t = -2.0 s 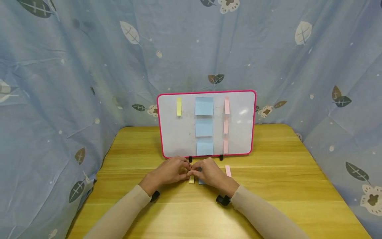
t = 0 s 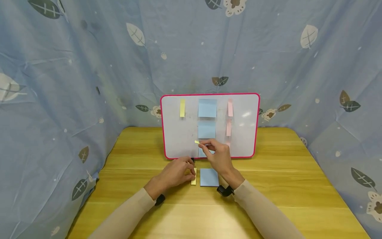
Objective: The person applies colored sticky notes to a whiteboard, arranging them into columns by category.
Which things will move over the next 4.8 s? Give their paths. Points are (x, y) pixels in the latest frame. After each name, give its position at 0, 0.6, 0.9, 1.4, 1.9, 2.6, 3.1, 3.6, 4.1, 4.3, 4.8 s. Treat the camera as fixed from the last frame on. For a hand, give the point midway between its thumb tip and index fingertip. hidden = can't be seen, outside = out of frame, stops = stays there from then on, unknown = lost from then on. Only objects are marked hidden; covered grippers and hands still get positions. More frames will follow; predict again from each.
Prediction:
narrow yellow sticky note: (198, 143) (195, 137) (192, 135) (185, 131) stops
left hand: (193, 177) (186, 144) (177, 120) (174, 104) (175, 107) (177, 108) (180, 108) (181, 111) (180, 113) (180, 116) (180, 126)
right hand: (198, 145) (194, 144) (191, 143) (183, 139) (180, 136) (179, 136) (179, 136) (180, 139) (181, 141) (182, 142) (183, 147)

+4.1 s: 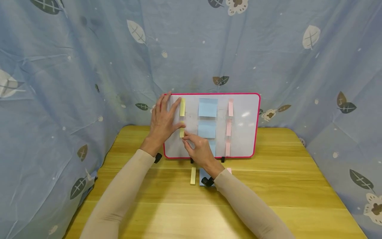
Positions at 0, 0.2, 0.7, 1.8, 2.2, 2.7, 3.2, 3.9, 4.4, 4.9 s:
left hand: (180, 112) (180, 115) (179, 125) (182, 154) (185, 162) (188, 171) (190, 176) stops
right hand: (181, 141) (181, 142) (183, 147) (193, 161) (194, 165) (194, 170) (194, 177) (192, 181) (191, 180) (193, 177)

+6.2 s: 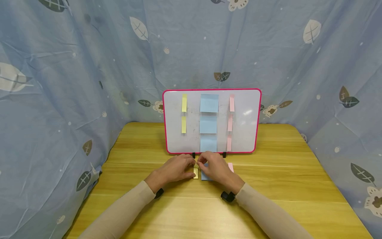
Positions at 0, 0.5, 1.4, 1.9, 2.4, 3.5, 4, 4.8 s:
narrow yellow sticky note: (196, 167) (197, 165) (199, 162) (200, 160) (200, 159) (196, 142) (190, 143) (185, 142)
left hand: (193, 171) (193, 169) (193, 174) (193, 175) (193, 175) (185, 154) (173, 135) (175, 127)
right hand: (196, 164) (198, 162) (201, 160) (202, 158) (203, 156) (197, 150) (190, 151) (183, 149)

